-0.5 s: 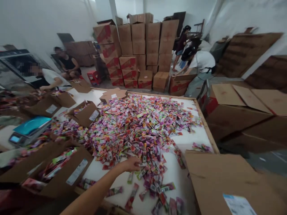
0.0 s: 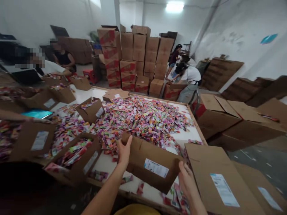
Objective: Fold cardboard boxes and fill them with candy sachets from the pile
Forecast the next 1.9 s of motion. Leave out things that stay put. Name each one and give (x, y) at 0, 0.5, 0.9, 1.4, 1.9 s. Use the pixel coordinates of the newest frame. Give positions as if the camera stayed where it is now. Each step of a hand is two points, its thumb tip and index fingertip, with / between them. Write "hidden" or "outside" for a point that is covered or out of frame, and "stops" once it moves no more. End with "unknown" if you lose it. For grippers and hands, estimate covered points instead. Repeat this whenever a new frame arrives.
cardboard box with white label: (150, 163) (135, 168) (134, 170) (131, 171) (129, 175)
left hand: (131, 137)/(127, 137) (113, 154)/(111, 148) (121, 169)/(120, 152) (119, 162)/(119, 161) (121, 163)/(123, 160)

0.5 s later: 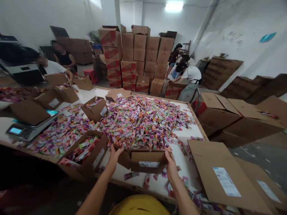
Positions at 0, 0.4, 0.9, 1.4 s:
cardboard box with white label: (143, 161) (142, 163) (138, 164) (138, 167)
left hand: (122, 148)/(119, 143) (130, 162)/(127, 147) (128, 156)/(127, 155) (129, 156)/(131, 154)
right hand: (166, 151)/(163, 148) (161, 156)/(163, 162) (151, 166)/(152, 152) (139, 169)/(140, 154)

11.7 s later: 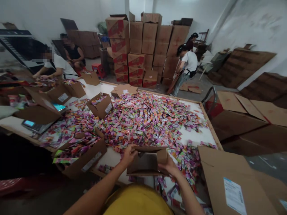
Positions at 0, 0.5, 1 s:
left hand: (138, 152)/(138, 147) (136, 152)/(138, 150) (133, 156)/(140, 153)
right hand: (159, 161)/(164, 148) (148, 175)/(148, 174) (148, 169)/(145, 159)

